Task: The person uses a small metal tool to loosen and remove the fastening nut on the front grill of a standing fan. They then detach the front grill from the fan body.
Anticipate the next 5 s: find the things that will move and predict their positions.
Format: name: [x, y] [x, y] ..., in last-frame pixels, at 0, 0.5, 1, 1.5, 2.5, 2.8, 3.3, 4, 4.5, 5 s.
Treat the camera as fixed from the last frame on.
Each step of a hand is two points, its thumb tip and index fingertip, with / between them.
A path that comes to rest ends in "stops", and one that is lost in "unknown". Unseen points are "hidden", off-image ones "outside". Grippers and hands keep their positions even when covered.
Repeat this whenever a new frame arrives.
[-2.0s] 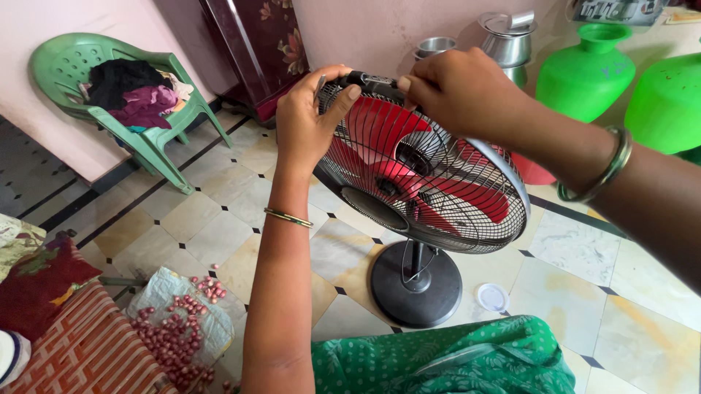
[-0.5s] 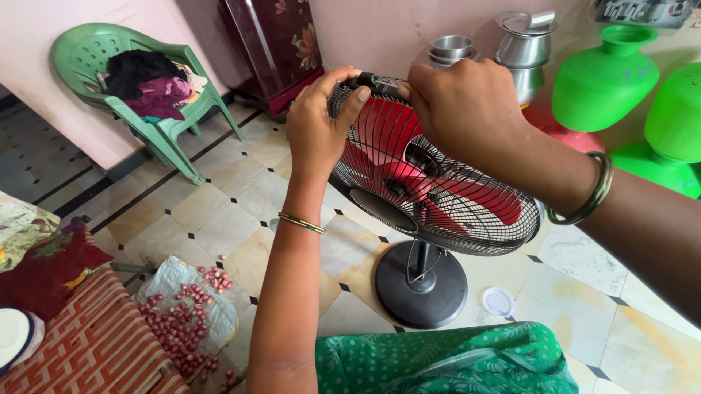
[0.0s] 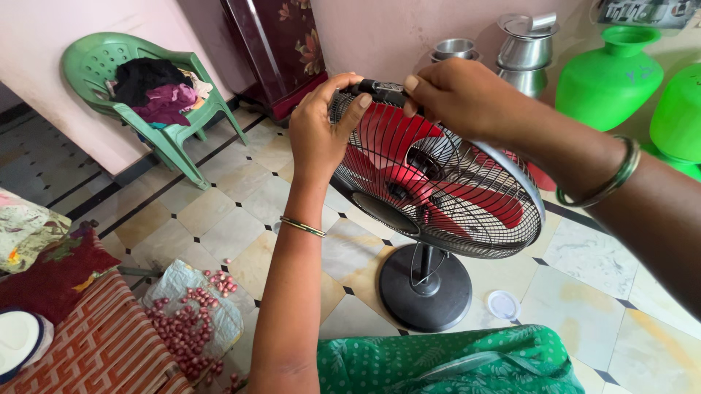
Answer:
small black-handled screwdriver: [399, 90] [398, 87] [401, 85] [403, 83] hidden hidden hidden hidden [409, 80] hidden
black-handled metal knife: hidden hidden [379, 85] [379, 89] [387, 90] [391, 97] [382, 86] [387, 88] [384, 86] [384, 92]
left hand: [371, 94]/[355, 78] [372, 92]/[355, 78] [388, 92]/[400, 66] [385, 82]/[393, 71] [401, 84]/[405, 72] [406, 81]/[404, 72] [394, 82]/[391, 75] [391, 77]/[400, 68] [396, 81]/[392, 70] [398, 80]/[402, 66]
right hand: [406, 81]/[415, 111] [407, 95]/[423, 91] [413, 95]/[417, 81] [414, 79]/[434, 98] [411, 80]/[428, 95] [414, 89]/[436, 85] [398, 88]/[426, 86] [402, 99]/[428, 92] [399, 91]/[421, 77] [409, 88]/[423, 84]

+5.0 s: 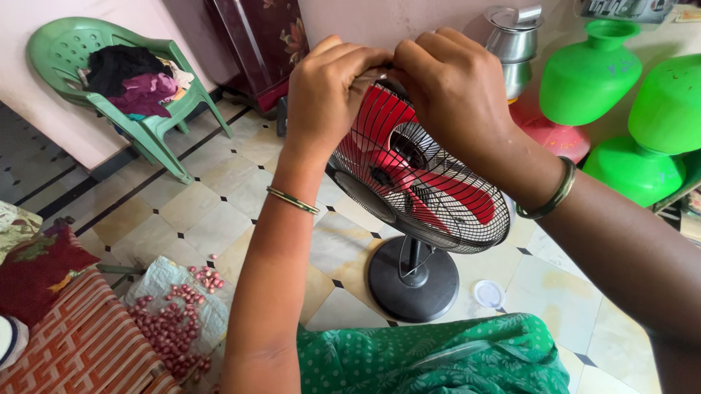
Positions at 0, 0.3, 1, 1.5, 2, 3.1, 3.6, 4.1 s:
black standing fan with red blades: [405, 170] [405, 169] [411, 168] stops
black-handled metal knife: [370, 79] [368, 80] [365, 72] [363, 73] [327, 79] [313, 74] [337, 81] [366, 90]
left hand: [384, 66]/[388, 51] [382, 65]/[381, 59] [380, 68]/[388, 54] [387, 65]/[380, 58] [365, 58]/[363, 42] [339, 63]/[343, 53] [350, 52]/[361, 32] [374, 80]/[395, 57]
right hand: [395, 74]/[410, 69] [392, 76]/[406, 72] [397, 73]/[402, 66] [393, 65]/[417, 66] [405, 76]/[417, 68] [406, 81]/[422, 72] [400, 82]/[412, 76] [391, 88]/[421, 68]

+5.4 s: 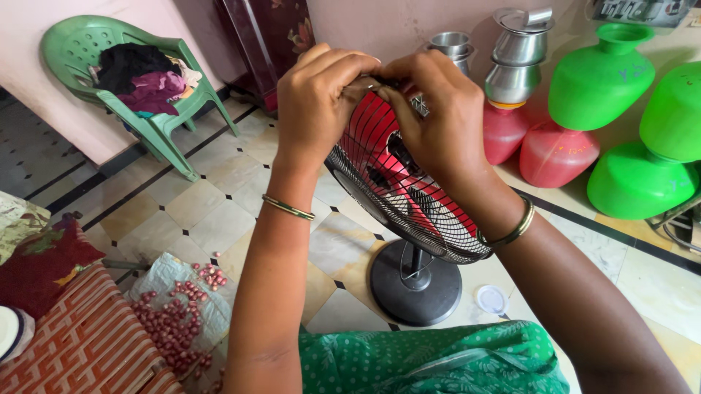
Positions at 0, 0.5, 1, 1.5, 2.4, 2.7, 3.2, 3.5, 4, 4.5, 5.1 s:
small black-handled screwdriver: [391, 82] [384, 84] [382, 81] [379, 77] [390, 78] [383, 74] [380, 74] [378, 74] [387, 76] [380, 74] [376, 75]
black-handled metal knife: [356, 89] [353, 89] [357, 80] hidden hidden hidden hidden hidden [292, 61] [323, 73] [331, 77]
left hand: [372, 77]/[374, 64] [362, 79]/[367, 70] [380, 77]/[374, 69] [384, 83]/[375, 69] [376, 74]/[369, 65] [372, 80]/[380, 60] [379, 75]/[374, 67] [370, 76]/[366, 49] [330, 60]/[330, 51] [351, 63]/[356, 46] [362, 68]/[363, 61]
right hand: [385, 88]/[392, 78] [379, 89]/[403, 87] [393, 87]/[393, 83] [383, 83]/[401, 81] [380, 81]/[410, 79] [389, 86]/[404, 80] [383, 76]/[405, 75] [384, 79]/[400, 75] [389, 84]/[398, 68] [392, 85]/[393, 74] [376, 82]/[405, 87]

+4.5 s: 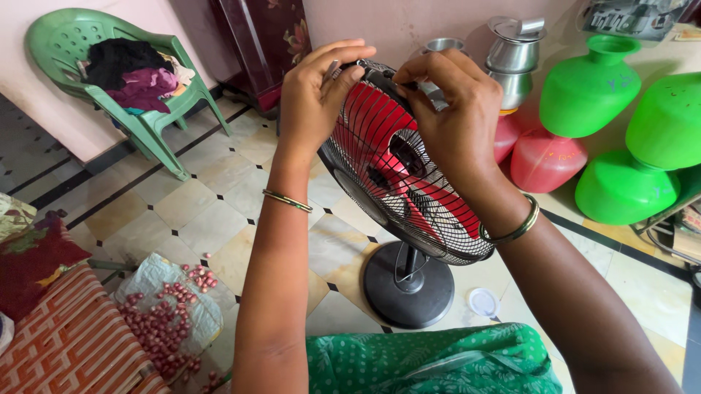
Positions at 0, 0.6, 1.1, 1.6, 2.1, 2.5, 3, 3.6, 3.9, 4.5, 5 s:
small black-handled screwdriver: [393, 76] [387, 76] [398, 80] [399, 76] [401, 72] [397, 71] [399, 69] [400, 67] [406, 64] [398, 66] [410, 67]
black-handled metal knife: [334, 72] [341, 77] [326, 72] [311, 185] [337, 217] [315, 207] [359, 237] [376, 240] [382, 245] stops
left hand: [363, 63]/[368, 47] [373, 69]/[373, 62] [371, 73]/[361, 38] [275, 135]/[285, 127] [329, 166]/[324, 165] [337, 164]/[306, 136] [348, 192]/[358, 198] [347, 197]/[374, 202] [358, 202]/[381, 211] [358, 202]/[383, 207] [359, 203]/[382, 205]
right hand: [403, 87]/[407, 76] [387, 83]/[416, 89] [397, 87]/[415, 81] [391, 81]/[407, 73] [405, 81]/[410, 70] [401, 78]/[406, 67] [403, 78]/[402, 60] [418, 81]/[419, 64] [421, 70]/[423, 66] [412, 75]/[410, 66] [433, 69]/[431, 65]

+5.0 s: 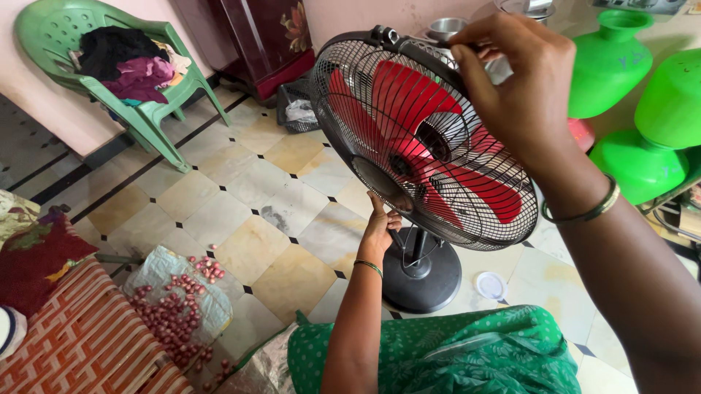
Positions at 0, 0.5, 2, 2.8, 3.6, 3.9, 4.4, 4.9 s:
small black-handled screwdriver: [440, 45] [422, 34] [431, 39] [430, 42] [429, 39] [422, 49] [420, 44] [420, 43]
right hand: [465, 46]/[464, 42] [388, 47]/[406, 24] [443, 47]/[446, 32] [440, 52]/[441, 29] [443, 46]/[440, 34] [431, 58]/[434, 50] [431, 54]/[430, 40] [427, 53]/[430, 38]

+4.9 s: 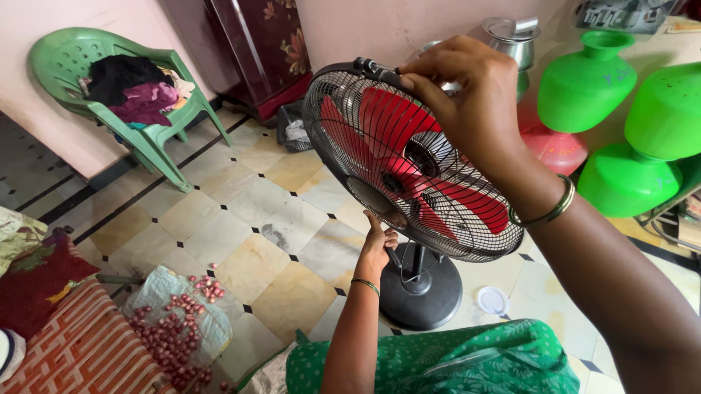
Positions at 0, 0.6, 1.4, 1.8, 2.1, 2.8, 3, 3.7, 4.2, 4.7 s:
small black-handled screwdriver: [401, 71] [404, 72] [409, 66] [406, 63] [407, 60] [405, 69] [413, 71] [414, 67] [413, 65] [399, 70]
right hand: [408, 80]/[410, 67] [413, 74]/[419, 54] [418, 72]/[420, 60] [415, 58]/[422, 53] [415, 53]/[426, 48] [416, 83]/[416, 72] [422, 74]/[421, 63] [423, 72]/[426, 59] [420, 67]/[428, 57] [406, 77]/[410, 67]

